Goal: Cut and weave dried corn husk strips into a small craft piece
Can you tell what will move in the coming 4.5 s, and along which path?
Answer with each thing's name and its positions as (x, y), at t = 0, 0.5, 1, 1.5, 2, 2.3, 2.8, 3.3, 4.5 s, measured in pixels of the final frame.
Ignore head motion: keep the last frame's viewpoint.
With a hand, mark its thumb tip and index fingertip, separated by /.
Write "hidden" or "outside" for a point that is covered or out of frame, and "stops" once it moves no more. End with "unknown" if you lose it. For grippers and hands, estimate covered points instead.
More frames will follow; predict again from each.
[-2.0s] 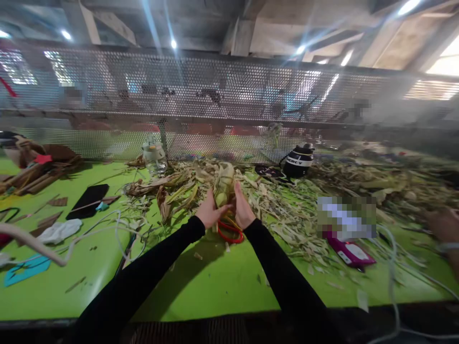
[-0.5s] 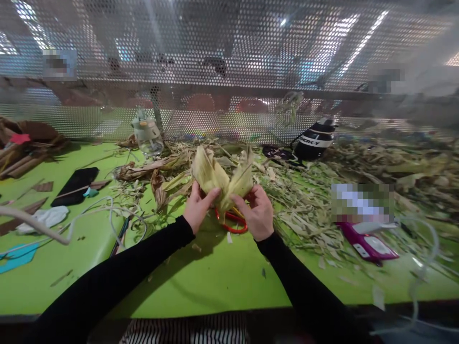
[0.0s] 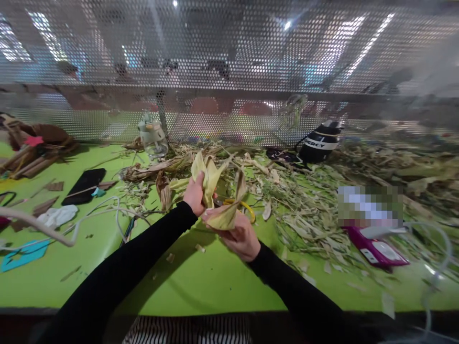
pale yellow corn husk bundle: (207, 178) (198, 176) (189, 174) stops
single corn husk leaf: (229, 210) (242, 191) (232, 204) (229, 206) (223, 201) (222, 188) (231, 187) (229, 200) (225, 209)
right hand: (211, 226)/(205, 223) (232, 201)/(229, 202) (231, 206)/(231, 196) (227, 204)/(234, 217) (225, 211)/(225, 209) (229, 204)/(233, 208) (249, 194)/(247, 198) (231, 202)/(231, 207) (223, 211)/(225, 214)

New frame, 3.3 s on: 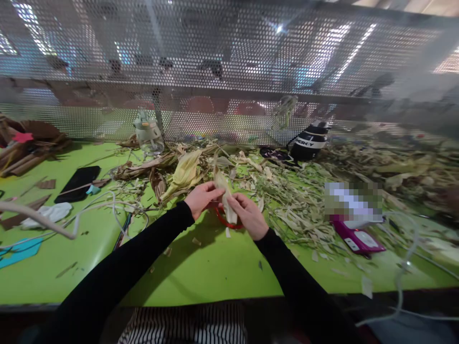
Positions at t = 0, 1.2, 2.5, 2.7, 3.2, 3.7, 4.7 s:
single corn husk leaf: (225, 195) (221, 204) (240, 195) (242, 201) (230, 190) (236, 191) (233, 204)
left hand: (227, 189)/(224, 190) (220, 180)/(218, 185) (225, 204)/(224, 207) (233, 210)/(233, 220) (230, 199)/(224, 206) (234, 194)/(230, 201) (229, 204)/(230, 204)
right hand: (227, 197)/(226, 202) (219, 206)/(221, 209) (232, 192)/(229, 197) (252, 182)/(246, 192) (245, 188)/(240, 192) (242, 187)/(243, 192) (230, 199)/(232, 205)

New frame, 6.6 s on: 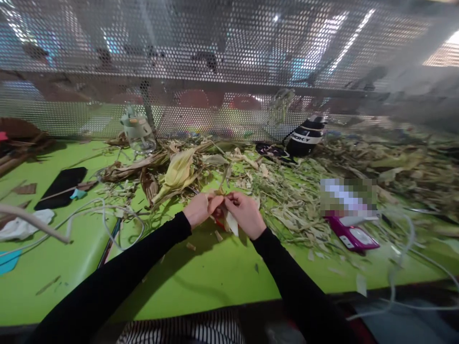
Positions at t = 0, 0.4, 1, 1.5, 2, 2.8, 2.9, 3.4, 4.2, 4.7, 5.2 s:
single corn husk leaf: (225, 204) (216, 189) (213, 187) (222, 200) (225, 201) (216, 210) (215, 209) (213, 212) (224, 209) (223, 209) (219, 213)
left hand: (224, 195)/(222, 206) (207, 177)/(212, 187) (206, 173)/(216, 181) (218, 192)/(223, 196) (218, 203)/(216, 204) (218, 204)/(214, 206) stops
right hand: (222, 197)/(224, 205) (220, 199)/(226, 205) (220, 199)/(222, 199) (218, 203)/(218, 203) (221, 202)/(223, 201) stops

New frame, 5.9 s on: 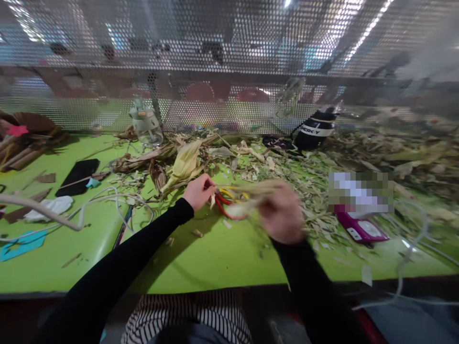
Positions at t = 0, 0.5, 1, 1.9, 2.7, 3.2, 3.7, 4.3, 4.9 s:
single corn husk leaf: (247, 196) (226, 215) (227, 203) (229, 203) (220, 197) (219, 196) (219, 197) (220, 195) (222, 194)
left hand: (216, 188)/(212, 187) (222, 191)/(215, 189) (233, 193)/(221, 193) (239, 195)/(226, 196) (222, 184)/(217, 183) (219, 182)/(216, 182) (220, 182)/(218, 179) (219, 178)/(218, 175) (220, 176)/(219, 174)

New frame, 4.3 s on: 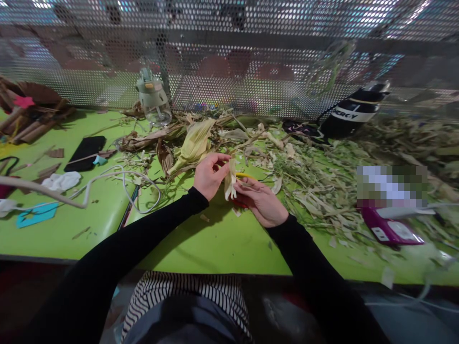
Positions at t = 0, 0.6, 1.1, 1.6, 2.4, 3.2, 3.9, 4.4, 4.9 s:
single corn husk leaf: (231, 182) (234, 181) (239, 174) (250, 170) (253, 173) (270, 186) (260, 189) (236, 181) (230, 187)
left hand: (231, 164)/(231, 160) (233, 161)/(232, 159) (232, 163)/(230, 156) (248, 177)/(248, 180) (242, 176)/(247, 174) (258, 188)/(254, 196) (253, 203)/(243, 210) (217, 193)/(205, 202) (207, 196)/(195, 204)
right hand: (234, 185)/(238, 184) (232, 188)/(239, 189) (236, 185)/(244, 180) (245, 181)/(255, 179) (241, 180)/(252, 176) (256, 175)/(255, 177) (279, 164)/(269, 175) (261, 161)/(253, 170) (258, 177)/(257, 178)

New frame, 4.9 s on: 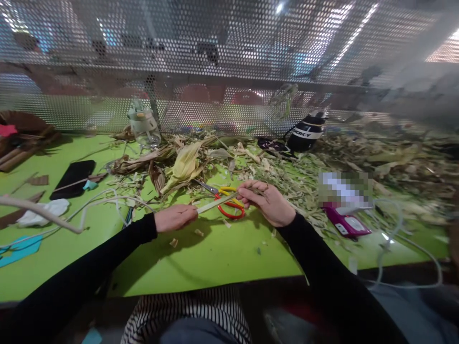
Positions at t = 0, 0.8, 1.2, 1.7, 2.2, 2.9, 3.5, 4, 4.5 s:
single corn husk leaf: (218, 201) (207, 185) (210, 178) (248, 199) (241, 194) (195, 155) (177, 151) (198, 158) (202, 163)
right hand: (240, 190)/(240, 191) (224, 191)/(226, 190) (228, 200)/(231, 199) (234, 207)/(231, 211) (225, 196)/(228, 208) (271, 205)/(273, 206) (214, 204)/(217, 209) (289, 221)/(292, 220) (318, 179)/(318, 184)

